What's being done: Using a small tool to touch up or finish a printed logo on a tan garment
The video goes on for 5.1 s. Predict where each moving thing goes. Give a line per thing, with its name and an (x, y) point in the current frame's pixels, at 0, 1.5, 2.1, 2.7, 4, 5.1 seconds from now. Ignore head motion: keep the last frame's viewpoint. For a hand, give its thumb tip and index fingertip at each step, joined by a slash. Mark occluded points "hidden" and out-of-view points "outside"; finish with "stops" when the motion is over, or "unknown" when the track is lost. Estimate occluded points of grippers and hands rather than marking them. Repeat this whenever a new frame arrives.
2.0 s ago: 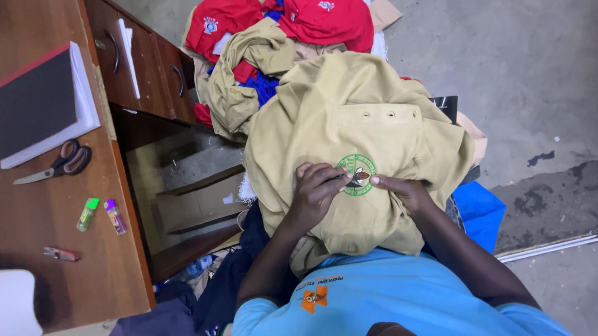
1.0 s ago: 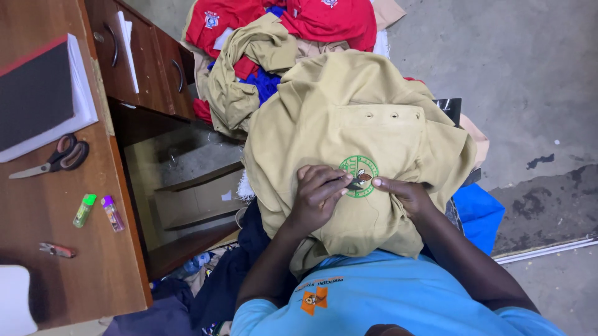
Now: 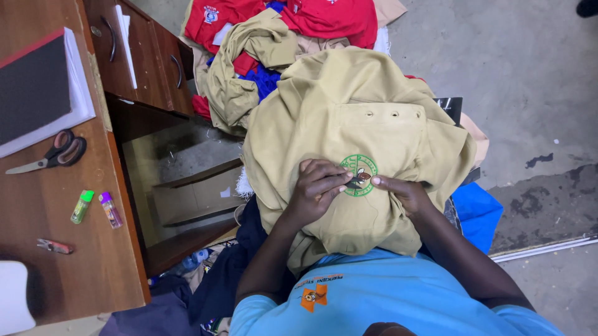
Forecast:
purple-handled thread snips: (349, 183) (350, 179) (353, 178) (349, 197) (349, 190) (347, 183)
left hand: (346, 186)/(352, 177) (348, 181)/(353, 178) (350, 181)/(357, 177) (349, 203)/(348, 187) (351, 196)/(349, 187) (348, 189)/(348, 183)
right hand: (365, 181)/(362, 166) (365, 181)/(359, 167) (366, 182)/(362, 168) (378, 182)/(372, 168) (384, 185)/(375, 173) (379, 189)/(371, 169)

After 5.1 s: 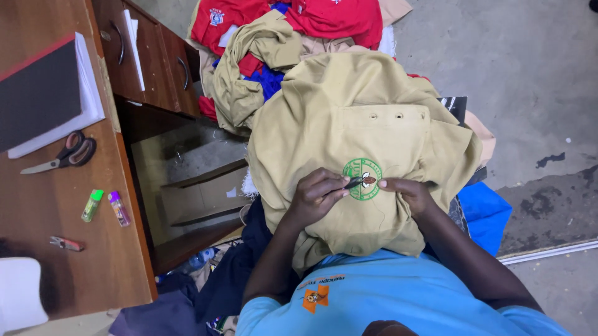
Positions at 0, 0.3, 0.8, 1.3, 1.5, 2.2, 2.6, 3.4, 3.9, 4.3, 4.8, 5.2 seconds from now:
purple-handled thread snips: (349, 185) (350, 185) (349, 186) (349, 185) (349, 185) (352, 186) (351, 184) (354, 188) (348, 200) (357, 202) (360, 203) (362, 202)
left hand: (349, 191)/(349, 185) (351, 192)/(350, 185) (350, 191)/(350, 186) (349, 192)/(350, 185) (350, 194)/(349, 186) (351, 192)/(351, 187) (350, 190)/(351, 187) (355, 194)/(354, 187) (354, 203)/(353, 194) (361, 206)/(358, 198) stops
right hand: (382, 190)/(374, 171) (380, 188)/(373, 170) (373, 192)/(367, 169) (372, 194)/(369, 170) (378, 191)/(374, 170) (378, 190)/(373, 170) (375, 192)/(372, 169) (371, 187)/(370, 169) (385, 181)/(381, 168) (381, 189)/(381, 173) (378, 188)/(377, 173) (384, 191)/(386, 177)

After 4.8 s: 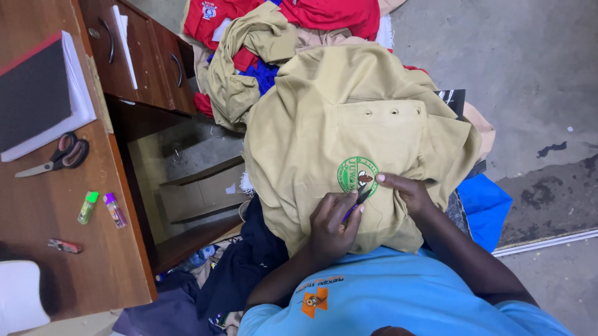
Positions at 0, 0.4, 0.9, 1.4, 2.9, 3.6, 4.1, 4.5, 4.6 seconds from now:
purple-handled thread snips: (357, 201) (359, 199) (353, 194) (353, 186) (353, 172) (353, 174) (361, 170) (320, 169) (319, 201)
left hand: (361, 206)/(358, 196) (362, 205)/(358, 196) (351, 199)/(357, 186) (355, 189)/(361, 181) (367, 185)/(372, 148) (367, 179)/(369, 177) (352, 164)/(359, 164) (321, 166)/(327, 157) (328, 194)/(338, 187)
right hand: (375, 184)/(375, 168) (382, 187)/(384, 173) (380, 186)/(383, 165) (374, 184)/(380, 155) (390, 179)/(390, 158) (377, 205)/(377, 183) (374, 205)/(376, 184) (379, 199)/(379, 172) (383, 196)/(376, 174)

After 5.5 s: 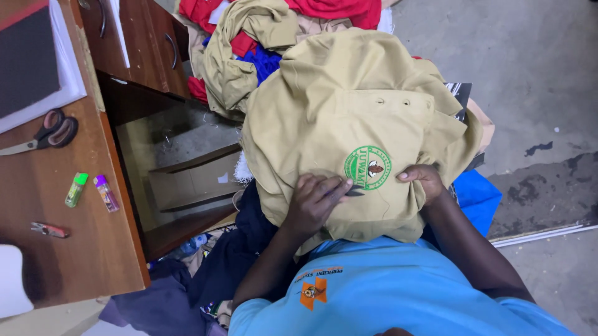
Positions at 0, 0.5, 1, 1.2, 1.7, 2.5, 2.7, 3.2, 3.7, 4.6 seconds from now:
purple-handled thread snips: (346, 190) (340, 187) (341, 185) (346, 184) (345, 183) (340, 184) (340, 185) (343, 186) (347, 189) (345, 170)
left hand: (348, 197)/(350, 181) (344, 191)/(351, 181) (346, 192)/(353, 180) (351, 192)/(357, 180) (349, 190)/(352, 181) (343, 189)/(346, 176) (344, 191)/(347, 178) (345, 192)/(349, 179) (349, 193)/(352, 184) (350, 178)/(352, 162)
right hand: (403, 175)/(380, 158) (404, 176)/(379, 161) (401, 174)/(375, 161) (396, 175)/(371, 165) (395, 174)/(373, 167) (400, 175)/(376, 162) (400, 175)/(376, 161) (399, 174)/(375, 161) (397, 176)/(373, 160) (391, 184)/(379, 165)

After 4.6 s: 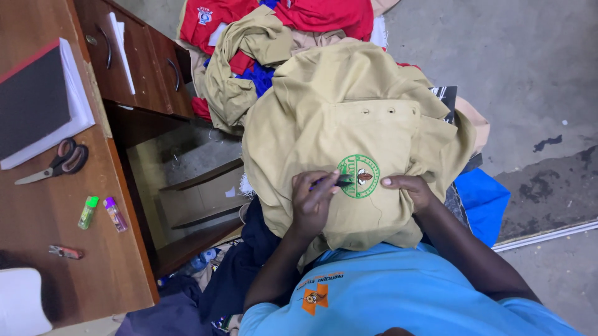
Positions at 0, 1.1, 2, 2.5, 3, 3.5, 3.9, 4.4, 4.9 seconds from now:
purple-handled thread snips: (335, 181) (355, 233) (286, 191) (304, 192) (321, 193) (340, 178) (290, 178) (259, 147) (334, 191)
left hand: (339, 188)/(340, 173) (371, 227)/(368, 203) (311, 213)/(334, 207) (307, 183)/(310, 159) (328, 190)/(311, 163) (354, 173)/(352, 161) (312, 168)/(307, 159) (266, 143)/(260, 141) (338, 201)/(347, 200)
right hand: (388, 191)/(376, 172) (390, 196)/(373, 171) (393, 193)/(375, 172) (395, 175)/(384, 172) (396, 176)/(374, 170) (398, 181)/(374, 169) (402, 180)/(382, 167) (398, 187)/(378, 170) (394, 185)/(372, 168)

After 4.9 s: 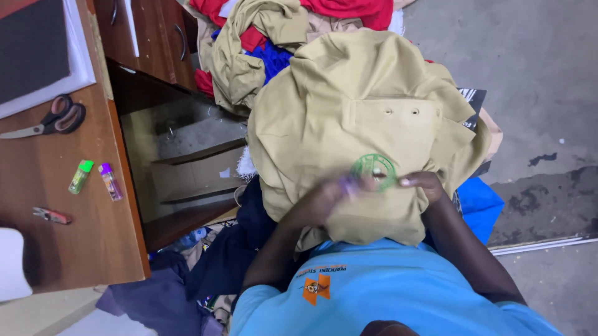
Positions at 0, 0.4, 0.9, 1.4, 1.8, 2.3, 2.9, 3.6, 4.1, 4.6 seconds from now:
purple-handled thread snips: (349, 185) (350, 196) (351, 199) (347, 198) (350, 194) (348, 193) (352, 193) (350, 199) (351, 199) hidden
left hand: (353, 195)/(361, 196) (349, 204)/(351, 177) (352, 206)/(352, 187) (348, 202)/(348, 186) (349, 199)/(349, 185) (350, 200)/(348, 184) (351, 201)/(350, 186) (352, 203)/(348, 187) (350, 204)/(349, 188) (309, 144)/(309, 131)
right hand: (402, 186)/(381, 167) (406, 182)/(387, 162) (408, 180)/(385, 158) (413, 177)/(386, 168) (403, 180)/(374, 169) (411, 177)/(387, 172) (405, 179)/(376, 170) (407, 176)/(386, 173) (402, 182)/(379, 166) (393, 195)/(389, 175)

